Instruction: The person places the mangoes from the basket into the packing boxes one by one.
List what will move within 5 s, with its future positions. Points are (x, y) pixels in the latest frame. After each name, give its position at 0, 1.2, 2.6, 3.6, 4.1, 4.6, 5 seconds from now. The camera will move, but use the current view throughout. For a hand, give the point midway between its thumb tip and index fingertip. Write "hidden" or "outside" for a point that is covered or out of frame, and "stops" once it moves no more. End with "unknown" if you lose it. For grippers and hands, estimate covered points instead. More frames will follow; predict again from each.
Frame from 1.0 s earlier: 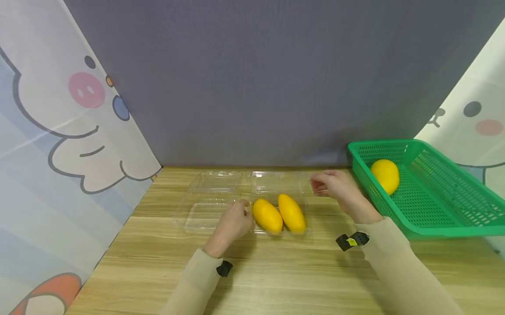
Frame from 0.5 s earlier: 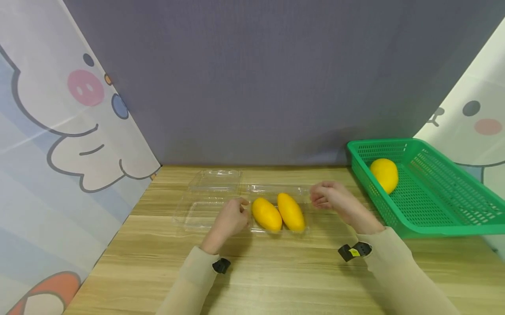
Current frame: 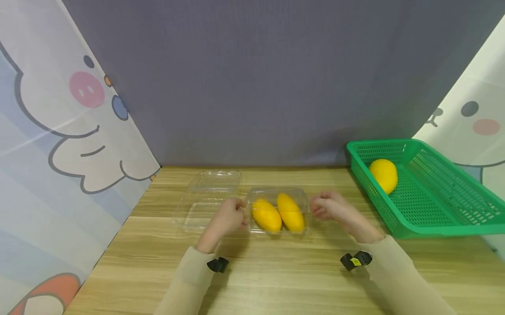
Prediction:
right hand: (313, 206) (309, 218) (310, 210) (311, 220) stops

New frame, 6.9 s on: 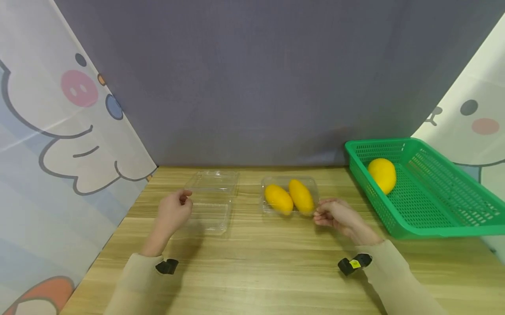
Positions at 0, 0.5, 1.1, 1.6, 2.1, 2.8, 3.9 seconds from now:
clear plastic clamshell box: (209, 209) (209, 209) (207, 210) (210, 211) (215, 212) (219, 214) (229, 216)
left hand: (185, 200) (163, 205) (171, 210) (173, 210) (179, 212) (185, 215) (195, 218)
right hand: (318, 211) (322, 206) (326, 203) (329, 204) (334, 199) (346, 177) (379, 139)

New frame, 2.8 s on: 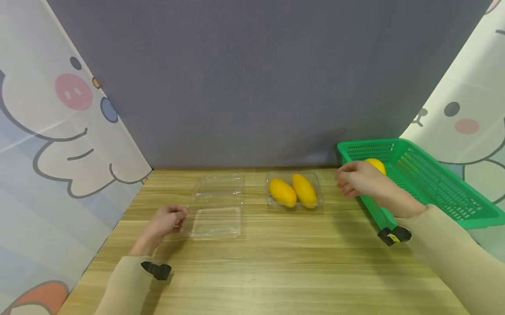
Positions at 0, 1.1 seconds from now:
clear plastic clamshell box: (216, 214) (226, 216)
right hand: (339, 176) (370, 140)

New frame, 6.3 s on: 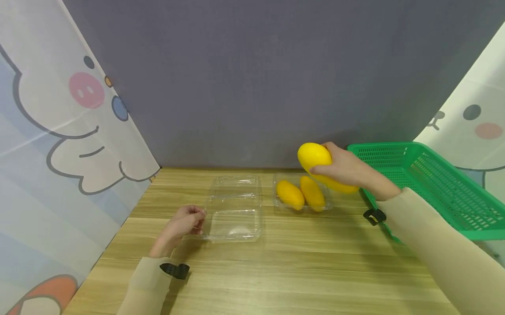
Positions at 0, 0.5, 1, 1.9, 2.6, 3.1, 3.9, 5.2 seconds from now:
large yellow mango: (327, 168) (306, 175) (287, 183) (256, 199) (237, 207) (234, 214) (232, 219) (229, 219)
right hand: (317, 159) (297, 166) (277, 175) (242, 195) (222, 205) (220, 217) (218, 222) (249, 207)

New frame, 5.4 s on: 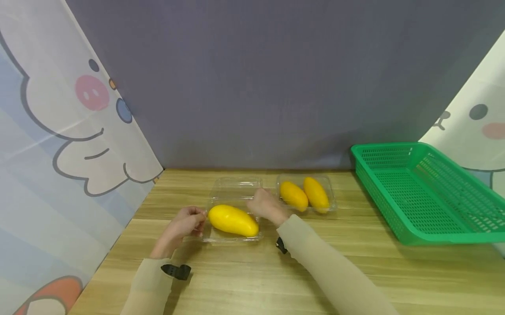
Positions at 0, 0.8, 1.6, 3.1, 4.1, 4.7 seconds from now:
right hand: (251, 209) (252, 188) (257, 170) (259, 190) (261, 216) (261, 223)

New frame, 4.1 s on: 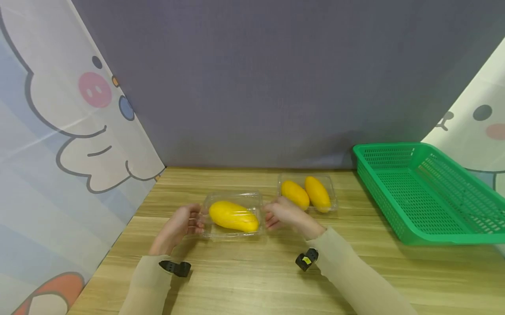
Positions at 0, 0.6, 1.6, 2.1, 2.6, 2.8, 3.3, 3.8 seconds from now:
clear plastic clamshell box: (234, 216) (234, 217) (235, 216) (235, 215) (237, 212) (236, 211) (240, 203) (240, 202)
large yellow mango: (234, 216) (234, 216) (234, 216) (234, 216) (236, 212) (236, 211) (239, 203) (239, 203)
right hand: (262, 215) (262, 222) (260, 236) (259, 237) (260, 232) (260, 228) (261, 224) (261, 223)

